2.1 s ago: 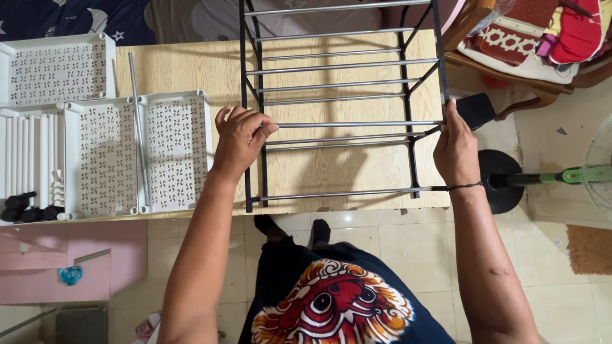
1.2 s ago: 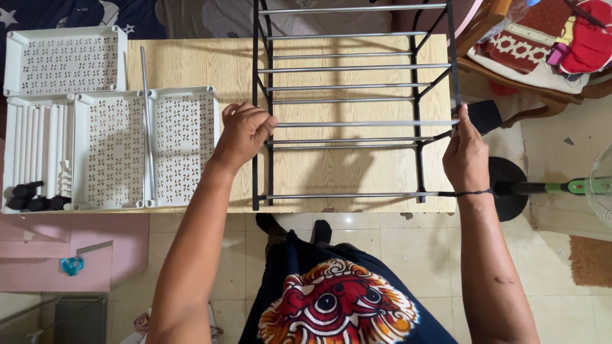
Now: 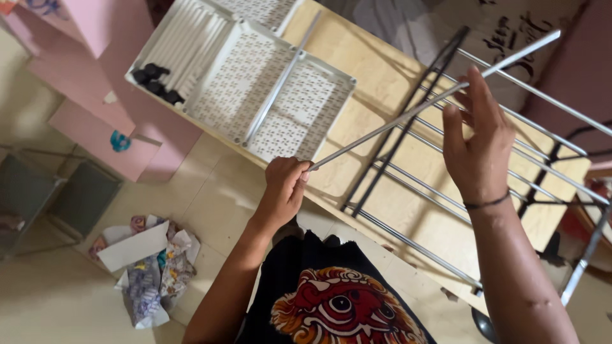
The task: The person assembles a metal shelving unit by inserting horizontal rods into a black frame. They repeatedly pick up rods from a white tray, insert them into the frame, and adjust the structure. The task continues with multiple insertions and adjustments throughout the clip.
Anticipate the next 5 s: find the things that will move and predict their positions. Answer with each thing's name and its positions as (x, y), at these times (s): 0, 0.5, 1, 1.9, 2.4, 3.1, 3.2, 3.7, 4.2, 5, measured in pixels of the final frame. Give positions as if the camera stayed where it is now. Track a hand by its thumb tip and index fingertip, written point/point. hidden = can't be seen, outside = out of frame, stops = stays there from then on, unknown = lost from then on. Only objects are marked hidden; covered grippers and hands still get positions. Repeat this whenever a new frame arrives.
black shelf frame with metal rods: (483, 177) (483, 177) (483, 177) (483, 177) (483, 177) (483, 177) (483, 177) (483, 177) (483, 177) (451, 176)
silver metal rod: (430, 102) (313, 61) (299, 65) (293, 73) (288, 75) (289, 73) (284, 80) stops
left hand: (309, 172)/(311, 167) (269, 150)/(267, 145) (293, 164)/(284, 141) (294, 163)/(284, 142) (293, 164)/(283, 143) (292, 162)/(281, 139) (291, 160)/(281, 135) (289, 156)/(286, 134) (332, 173)/(334, 153) (360, 186)/(362, 158)
right hand: (451, 104)/(473, 73) (337, 37)/(345, 28) (324, 52)/(329, 45) (318, 59)/(329, 47) (310, 59)/(322, 46) (311, 59)/(326, 53) (314, 60)/(327, 55) (306, 65)/(307, 58) (413, 173)/(417, 162) (426, 250)/(431, 237)

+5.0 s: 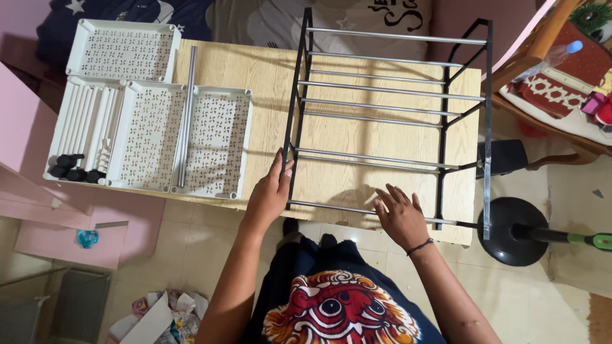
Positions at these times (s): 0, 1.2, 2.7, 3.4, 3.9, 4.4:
black shelf frame with metal rods: (382, 129) (396, 136) (398, 133) (399, 132) (393, 127) (387, 135)
silver metal rod: (392, 91) (400, 94) (399, 102) (399, 92) (401, 93) (392, 97)
left hand: (288, 175)/(280, 149) (305, 69)/(307, 83) (296, 66)/(301, 83) (288, 65)/(302, 87) (305, 68)/(300, 65) (327, 80)/(316, 77)
right hand: (376, 203)/(379, 190) (335, 91)/(347, 90) (321, 86)/(332, 100) (318, 75)/(318, 85) (321, 78)/(327, 64) (467, 98)/(484, 69)

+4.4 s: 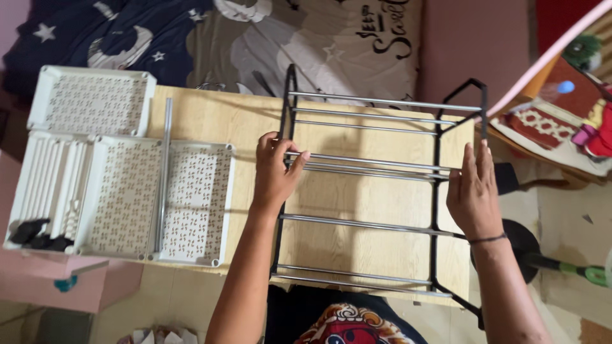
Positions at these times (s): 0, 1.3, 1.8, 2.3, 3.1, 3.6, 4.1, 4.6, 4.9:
black shelf frame with metal rods: (375, 191) (367, 191) (371, 189) (374, 187) (381, 180) (386, 168) stops
silver metal rod: (378, 162) (397, 168) (389, 165) (378, 167) (375, 176) (379, 183) (355, 223) (243, 230) (202, 199)
left hand: (306, 153)/(294, 150) (320, 155)/(309, 158) (317, 159)/(310, 155) (313, 157)/(308, 156) (309, 166)/(305, 160) (285, 157)/(283, 170) (264, 218)/(267, 228) (210, 285)/(209, 282) (202, 267)/(199, 263)
right hand: (456, 172)/(472, 144) (464, 173)/(473, 162) (462, 169)/(475, 157) (459, 170)/(469, 167) (457, 174)/(465, 168) (456, 178)/(467, 165) (416, 181)/(415, 178) (307, 138)/(310, 137) (249, 131)/(251, 127)

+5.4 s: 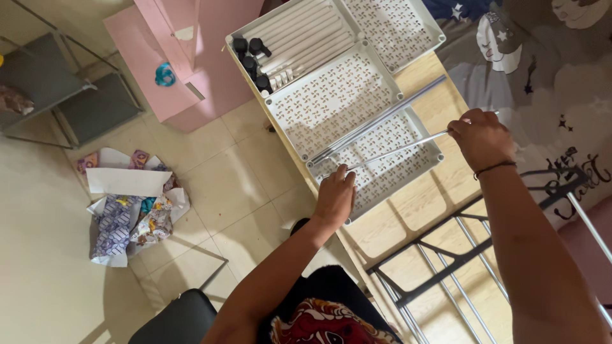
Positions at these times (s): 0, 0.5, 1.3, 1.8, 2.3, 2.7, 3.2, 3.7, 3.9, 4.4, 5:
black shelf frame with metal rods: (478, 272) (478, 272) (478, 272) (478, 272) (478, 272) (478, 272) (478, 272) (479, 282) (465, 277) (450, 284) (434, 297)
silver metal rod: (406, 146) (387, 139) (385, 131) (386, 130) (379, 127) stops
left hand: (353, 188)/(352, 175) (358, 191)/(347, 166) (356, 189)/(342, 164) (357, 187)/(343, 162) (361, 183)/(346, 157) (359, 183)/(350, 154) (401, 234)/(401, 208) (421, 298)/(425, 262) (411, 288)/(423, 261) (389, 306)/(402, 279) (402, 321)/(397, 285)
right hand: (451, 133)/(453, 131) (432, 121)/(433, 119) (417, 118)/(425, 107) (419, 119)/(424, 108) (425, 135)/(428, 125) (429, 165)/(435, 151) (509, 325)/(533, 319) outside outside outside outside

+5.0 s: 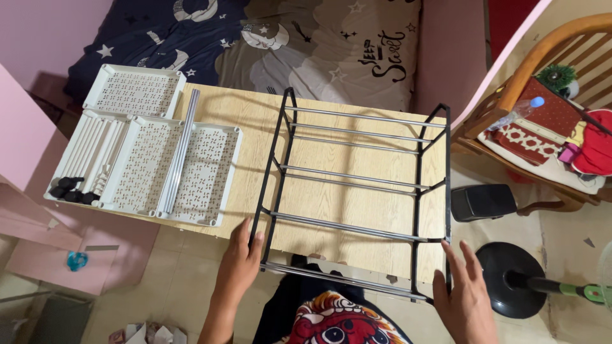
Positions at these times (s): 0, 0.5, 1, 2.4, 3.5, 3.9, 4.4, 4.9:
black shelf frame with metal rods: (354, 201) (364, 208) (370, 209) (369, 206) (357, 215) (357, 212) (355, 209) (353, 207)
silver metal rod: (365, 117) (365, 117) (373, 122) (372, 120) (378, 130) stops
left hand: (261, 233)/(249, 217) (282, 110)/(280, 112) (285, 98)/(288, 108) (278, 93)/(288, 102) (318, 113)/(314, 113) (318, 111)/(315, 111) (317, 111)/(310, 115) (314, 114)/(309, 115)
right hand: (438, 273)/(447, 241) (349, 140)/(355, 117) (332, 118)/(337, 109) (318, 105)/(321, 106) (453, 137)/(464, 120) (454, 132)/(453, 120) stops

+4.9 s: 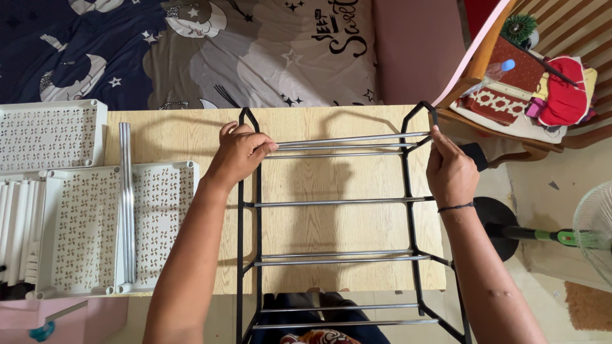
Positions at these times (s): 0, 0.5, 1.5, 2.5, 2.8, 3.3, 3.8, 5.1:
black shelf frame with metal rods: (341, 231) (341, 231) (343, 232) (345, 234) (338, 236) (332, 210) (340, 183) (343, 238)
silver metal rod: (347, 140) (346, 140) (346, 141) (313, 77) (233, 117) (207, 148) (258, 178) (352, 237)
left hand: (275, 147)/(270, 147) (279, 150)/(267, 152) (277, 148)/(268, 153) (263, 170)/(243, 166) (242, 225)/(227, 226) (243, 248)/(231, 251) (296, 276)/(285, 282) outside/(339, 339)
right hand: (436, 142)/(432, 128) (435, 143)/(432, 129) (435, 146)/(431, 129) (434, 146)/(443, 123) (435, 233)/(465, 200) (430, 187)/(436, 172) (398, 97)/(388, 89) (360, 228)/(338, 226)

